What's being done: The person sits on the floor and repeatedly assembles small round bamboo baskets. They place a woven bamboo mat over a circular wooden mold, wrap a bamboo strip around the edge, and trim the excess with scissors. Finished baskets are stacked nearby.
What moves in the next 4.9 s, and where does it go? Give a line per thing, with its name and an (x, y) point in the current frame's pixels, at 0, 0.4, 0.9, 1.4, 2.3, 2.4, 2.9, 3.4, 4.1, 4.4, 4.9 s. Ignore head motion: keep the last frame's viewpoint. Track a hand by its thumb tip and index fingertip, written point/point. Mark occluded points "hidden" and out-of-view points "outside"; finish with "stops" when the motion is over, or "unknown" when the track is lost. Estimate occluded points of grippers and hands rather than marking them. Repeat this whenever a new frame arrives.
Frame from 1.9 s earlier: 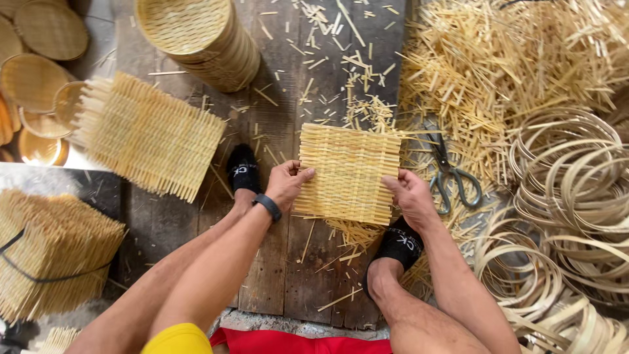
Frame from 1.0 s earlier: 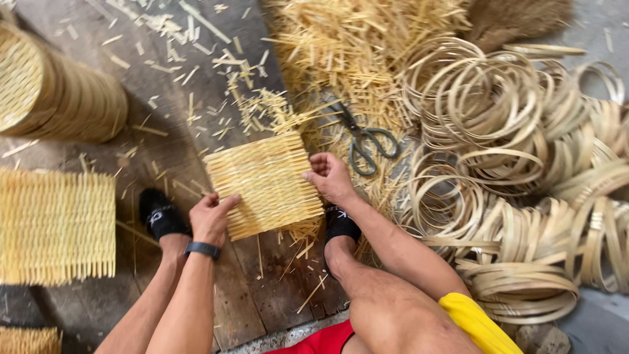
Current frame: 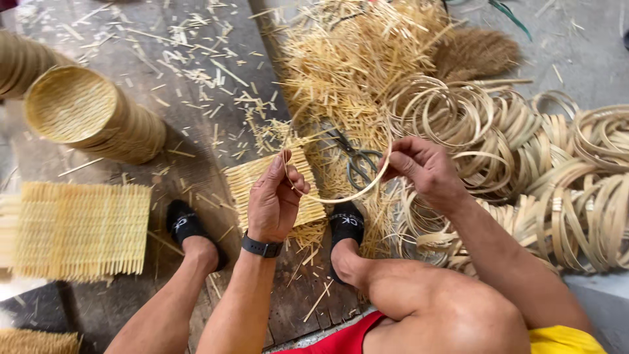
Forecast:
woven bamboo mat: (258, 184) (258, 184) (258, 184) (258, 184) (258, 184) (258, 184) (258, 184) (258, 184) (246, 113) (247, 105) (238, 122)
bamboo strip ring: (336, 162) (312, 201) (281, 202) (234, 158) (248, 161) (247, 159) (262, 158) (245, 135) (229, 117) (227, 108) (226, 113)
left hand: (278, 163)/(292, 157) (258, 172)/(275, 176) (199, 132)/(222, 172) (175, 129)/(186, 144) (218, 166)/(214, 162) (216, 162)/(212, 159) (219, 158)/(222, 159) (207, 142)/(203, 139) (212, 102)/(213, 100) (213, 88)/(215, 90) (213, 92)/(219, 97)
right hand: (389, 156)/(384, 149) (291, 169)/(289, 156) (233, 161)/(231, 158) (260, 108)/(255, 133) (272, 149)/(273, 143) (271, 147)/(271, 141) (282, 141)/(284, 135) (267, 119)/(272, 113) (227, 160)/(195, 109) (224, 145)/(209, 114) (209, 119)/(210, 93)

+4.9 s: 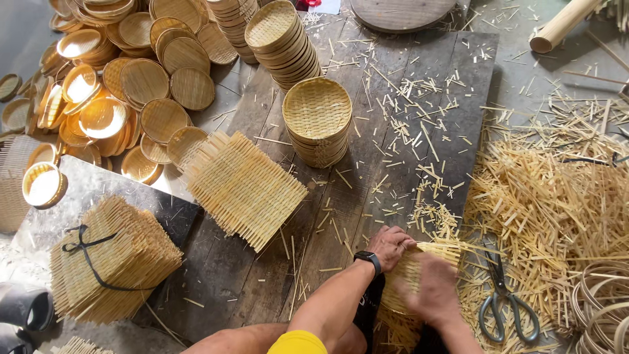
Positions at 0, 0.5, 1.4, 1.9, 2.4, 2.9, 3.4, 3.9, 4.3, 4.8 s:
woven bamboo mat: (411, 275) (411, 272) outside outside outside outside (412, 320) (393, 306) (394, 311) (388, 307)
bamboo strip ring: (413, 277) (413, 270) outside (404, 345) (390, 347) (392, 346) (385, 336) (392, 338) stops
round wooden mold: hidden hidden outside (404, 346) (393, 346) (395, 347) (386, 334) (395, 340) stops
large metal scissors: (501, 294) (501, 294) (470, 326) (463, 342) (420, 337) (426, 335) (427, 331) (426, 328) (423, 332) (423, 334)
left hand: (411, 242)/(411, 244) (419, 230)/(410, 233) outside outside/(415, 339) outside/(394, 319) outside/(408, 325) outside/(389, 308) outside/(405, 324) outside/(411, 339) outside/(400, 316)
right hand: (398, 281)/(415, 255) (425, 230)/(422, 247) outside outside outside outside outside outside outside outside

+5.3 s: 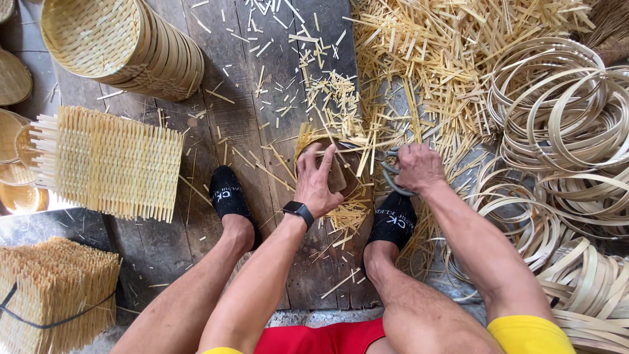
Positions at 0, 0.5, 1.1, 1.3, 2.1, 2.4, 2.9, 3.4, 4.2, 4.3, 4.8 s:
woven bamboo mat: (313, 138) (336, 132) hidden hidden hidden hidden hidden (340, 169) (348, 163) (347, 162) (300, 162)
bamboo strip ring: (327, 169) (329, 166) (330, 169) (329, 171) (345, 181) (346, 183) (341, 185) (340, 169) (348, 163) (347, 162) (300, 162)
round wooden mold: (330, 169) (331, 165) (333, 171) (332, 173) (343, 185) (344, 186) (341, 187) (338, 169) (350, 183) (349, 182) (370, 180)
large metal scissors: (383, 156) (388, 155) (380, 153) (386, 153) (426, 126) stops
left hand: (340, 194)/(330, 143) (339, 184)/(317, 141) (328, 191)/(342, 150) (324, 191)/(345, 155) (339, 153)/(335, 148) (337, 155)/(332, 149) (317, 176)/(311, 171) (328, 194)/(331, 193) (336, 165)/(335, 155) (334, 163)/(336, 154) (264, 146)/(281, 158)
right hand: (402, 160)/(410, 160) (401, 157)/(412, 159) (390, 162)/(409, 147) (403, 161)/(416, 164) (365, 171)/(368, 168) (366, 171)/(370, 169) (365, 183)/(369, 180) (361, 185)/(360, 189) (335, 191)/(360, 170) (334, 195)/(358, 175) (386, 189)/(376, 167)

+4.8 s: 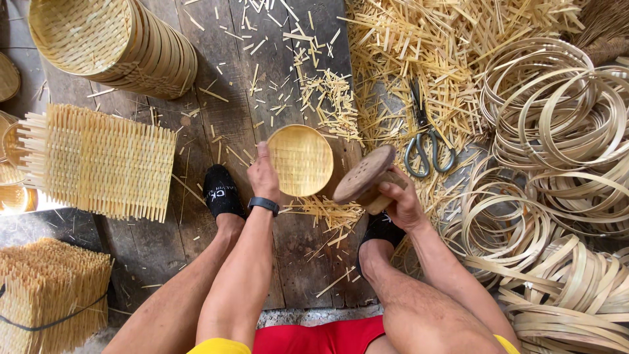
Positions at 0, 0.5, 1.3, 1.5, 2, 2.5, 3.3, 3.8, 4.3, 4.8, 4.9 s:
woven bamboo mat: (298, 160) (311, 155) outside outside (103, 27) stops
bamboo strip ring: (298, 160) (311, 155) outside outside (103, 27) stops
round wooden mold: (369, 178) (357, 194) (362, 180) (360, 179) (326, 162) (322, 150) (313, 162) hidden hidden hidden hidden
woven bamboo mat: hidden hidden (59, 144) (59, 144) (59, 144) (59, 144) (219, 101) (320, 164) (313, 175) (313, 199) (313, 199)
left hand: (261, 145)/(278, 156) (278, 185)/(288, 165) (113, 41)/(125, 40) (122, 45)/(127, 47) (285, 122)/(278, 120) (229, 140)/(206, 119) (247, 169)/(254, 148) (293, 166)/(279, 156) (283, 175)/(269, 163) (238, 173)/(221, 162) (237, 175)/(221, 164)
right hand: (385, 187)/(374, 165) (372, 202)/(367, 184) (383, 184)/(376, 169) (383, 184)/(376, 167) (358, 169)/(347, 143) (362, 145)/(363, 144) (391, 138)/(369, 137) (356, 160)/(359, 154) (371, 162)/(382, 151) (594, 189)/(584, 170) (595, 190)/(583, 173)

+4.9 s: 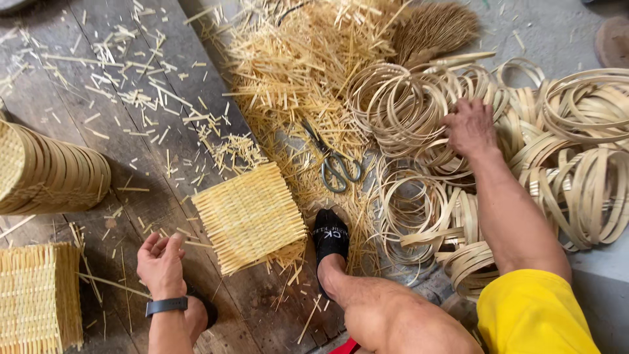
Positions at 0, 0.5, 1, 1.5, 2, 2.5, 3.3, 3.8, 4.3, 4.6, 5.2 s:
woven bamboo mat: (250, 216) (250, 216) (250, 216) (250, 216) (250, 216) (250, 216) (250, 216) (250, 216) (250, 216) (227, 212) (227, 209)
bamboo strip ring: hidden (410, 146) (283, 297) (259, 268) (240, 226) (231, 215) (246, 214) (245, 215) (248, 215) (236, 216) (231, 207)
left hand: (176, 237)/(158, 235) (227, 223)/(213, 211) (190, 213)/(227, 251) (173, 210)/(205, 232) (184, 198)/(190, 213) (177, 204)/(187, 213) (212, 223)/(206, 223) (214, 226)/(208, 225) (214, 228)/(208, 225) (209, 208)/(204, 203) (217, 179)/(218, 179)
right hand: (454, 132)/(442, 125) (410, 147)/(413, 143) (227, 266)/(231, 254) (214, 237)/(226, 217) (252, 173)/(253, 194) (261, 186)/(260, 186) (271, 197)/(274, 188) (269, 198)/(273, 189) (271, 195)/(276, 186) (242, 237)/(233, 190) (225, 210)/(224, 185)

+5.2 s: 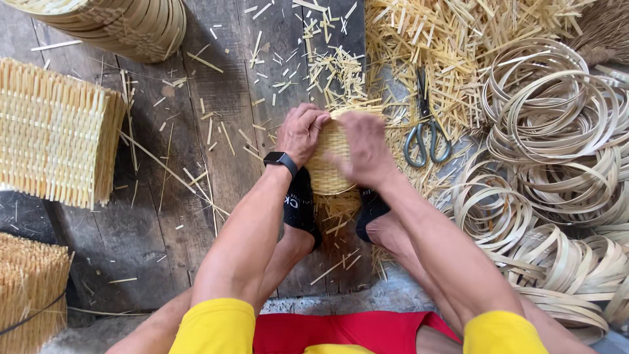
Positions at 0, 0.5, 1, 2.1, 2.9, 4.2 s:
round wooden mold: hidden hidden (343, 143) (342, 152) (343, 150) (345, 159)
large metal scissors: (426, 120) (426, 120) (426, 120) (405, 161) (391, 148) (391, 144)
woven bamboo mat: (327, 155) (330, 155) (362, 155) (371, 153) (341, 119) (330, 131)
bamboo strip ring: (329, 153) (330, 152) (358, 158) (340, 151) (340, 150) (342, 158)
left hand: (326, 116)/(324, 115) (322, 107)/(314, 118) (340, 173)/(341, 158) (351, 175)/(331, 128) (358, 169)/(326, 131) (352, 187)/(359, 153)
right hand: (327, 156)/(333, 128) (336, 107)/(344, 131) (464, 167)/(477, 170) (389, 176)/(389, 183) (412, 156)/(419, 154) (404, 150)/(418, 142)

